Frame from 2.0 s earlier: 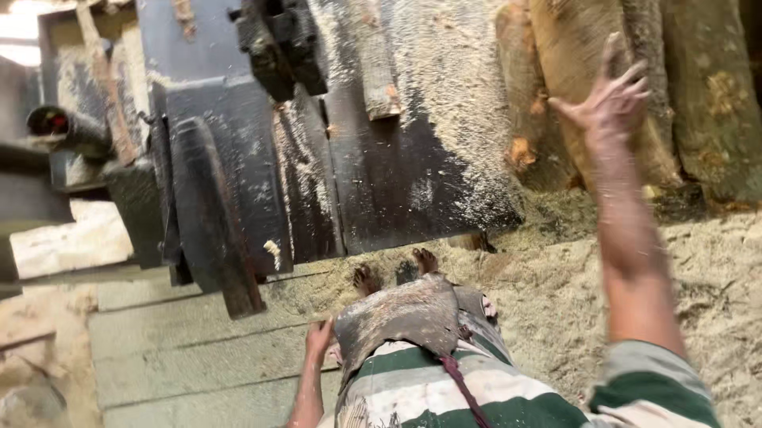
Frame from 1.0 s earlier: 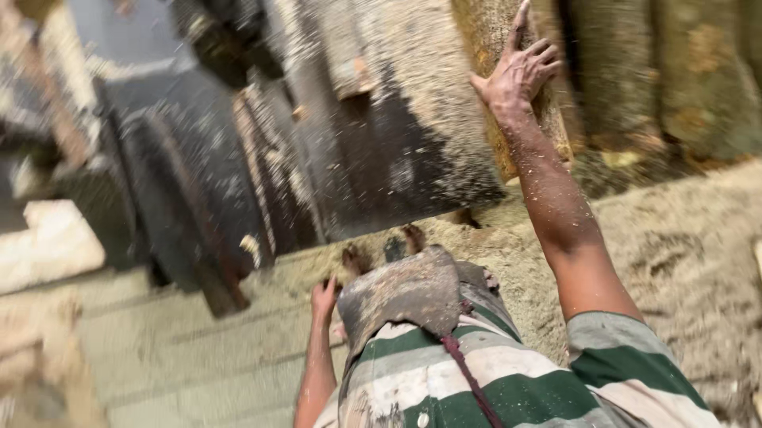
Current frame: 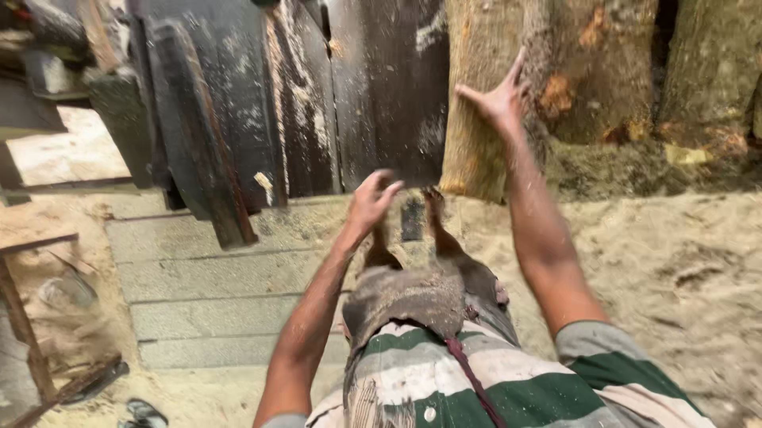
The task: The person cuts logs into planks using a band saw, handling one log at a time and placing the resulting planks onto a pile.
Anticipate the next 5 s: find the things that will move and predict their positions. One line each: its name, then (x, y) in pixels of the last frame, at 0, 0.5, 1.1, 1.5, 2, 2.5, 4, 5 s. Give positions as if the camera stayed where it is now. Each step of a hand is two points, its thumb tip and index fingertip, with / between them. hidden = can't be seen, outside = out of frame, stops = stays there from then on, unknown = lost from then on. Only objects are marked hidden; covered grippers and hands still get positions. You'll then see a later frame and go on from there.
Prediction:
light tan log: (486, 89) (478, 111) (393, 74) (376, 87) (370, 179) (364, 171) (311, 66) (325, 48)
left hand: (400, 191)/(391, 180) (460, 219)/(426, 188) (390, 187)/(395, 183) (388, 200)/(375, 193) (390, 307)/(382, 280) (390, 296)/(364, 256) (348, 178)/(331, 159) (355, 142)/(333, 138)
right hand: (458, 91)/(532, 49) (498, 177)/(495, 173) (422, 175)/(440, 161) (400, 185)/(425, 171) (382, 283)/(414, 246) (383, 261)/(414, 233) (332, 144)/(359, 110) (360, 112)/(389, 97)

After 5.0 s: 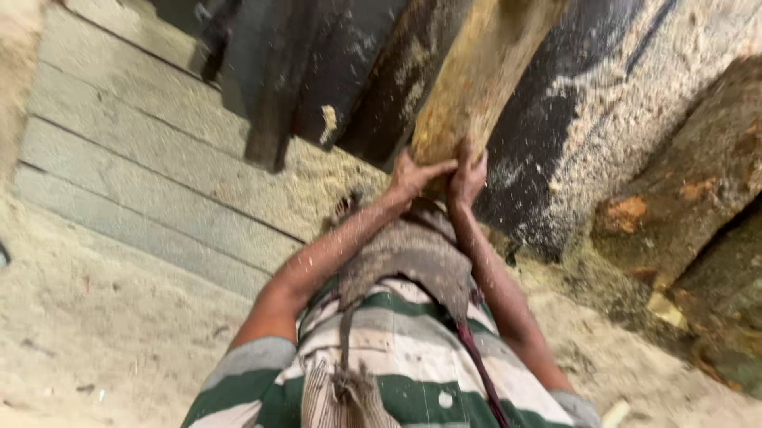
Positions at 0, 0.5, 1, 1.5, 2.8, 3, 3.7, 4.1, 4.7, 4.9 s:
light tan log: (482, 77) (483, 55) (509, 42) (594, 25) (501, 172) (467, 188) (465, 190) (471, 165) (488, 129) (497, 114)
left hand: (451, 170)/(417, 149) (476, 107)/(440, 103) (468, 143)/(442, 116) (373, 248)/(367, 243) (454, 242)/(441, 220) (400, 250)/(398, 259) (395, 253)/(386, 267) (430, 253)/(404, 198) (455, 199)/(422, 154) (478, 159)/(443, 118)
right hand: (468, 147)/(483, 149) (494, 81)/(507, 91) (549, 21)/(552, 35) (554, 116)/(606, 104) (481, 234)/(476, 238) (456, 248)/(461, 249) (451, 240)/(456, 234) (454, 218)/(470, 216) (480, 166)/(488, 173) (503, 125)/(506, 134)

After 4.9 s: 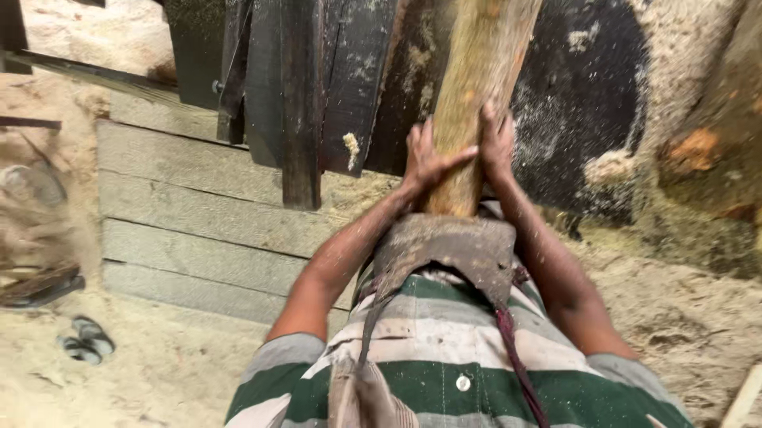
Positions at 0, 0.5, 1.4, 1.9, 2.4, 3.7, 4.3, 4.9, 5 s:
light tan log: (480, 95) outside (484, 20) (483, 29) (505, 19) (552, 48) (504, 106) (490, 80) (498, 60)
long dark wooden beam: (301, 95) (301, 95) (301, 95) (301, 95) (335, 23) (397, 57) outside stops
left hand: (473, 155)/(424, 118) (443, 63)/(425, 50) (429, 41)/(428, 32) outside (350, 117)/(327, 106) (378, 141)/(340, 130) (430, 195)/(430, 196) (404, 190)/(420, 193) (410, 175)/(427, 181)
right hand: (487, 110)/(502, 109) (473, 54)/(500, 50) (495, 39)/(521, 34) (513, 5)/(534, 11) (517, 8)/(537, 16) (416, 66)/(416, 51) (459, 133)/(539, 118) (448, 121)/(519, 91) (454, 104)/(534, 68)

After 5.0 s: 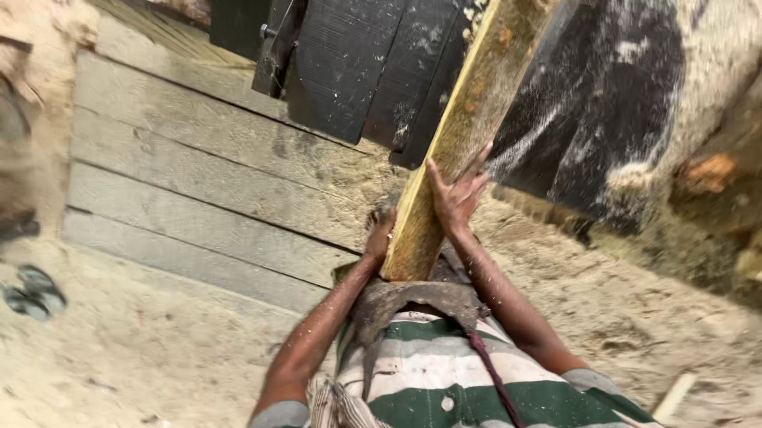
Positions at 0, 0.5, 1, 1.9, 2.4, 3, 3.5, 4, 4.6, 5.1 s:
light tan log: (467, 128) (486, 28) outside outside outside hidden hidden hidden hidden hidden
left hand: (388, 211)/(405, 214) (466, 151)/(432, 102) (490, 72)/(458, 6) (446, 31)/(448, 19) outside outside (363, 191)/(353, 193) (349, 189)/(345, 196) (375, 156)/(373, 155) (378, 159)/(369, 159)
right hand: (425, 162)/(495, 143) (444, 103)/(499, 89) (466, 12)/(514, 11) (482, 53)/(502, 53) (536, 2)/outside (514, 133)/(525, 121) (565, 136)/(575, 130) unknown

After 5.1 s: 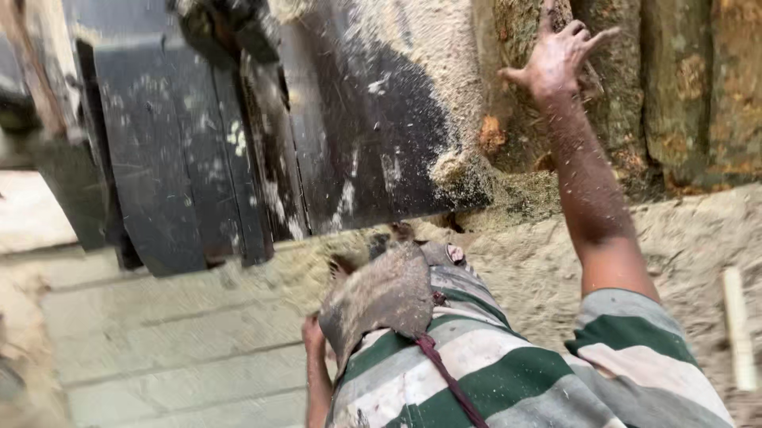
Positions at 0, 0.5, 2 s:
rough gray-brown log: (538, 48) (438, 63) (456, 202)
left hand: (326, 303)/(321, 303) (329, 312)/(334, 317) (488, 295)/(436, 264)
right hand: (506, 60)/outside (408, 107)/(445, 51) (491, 234)/(477, 239)

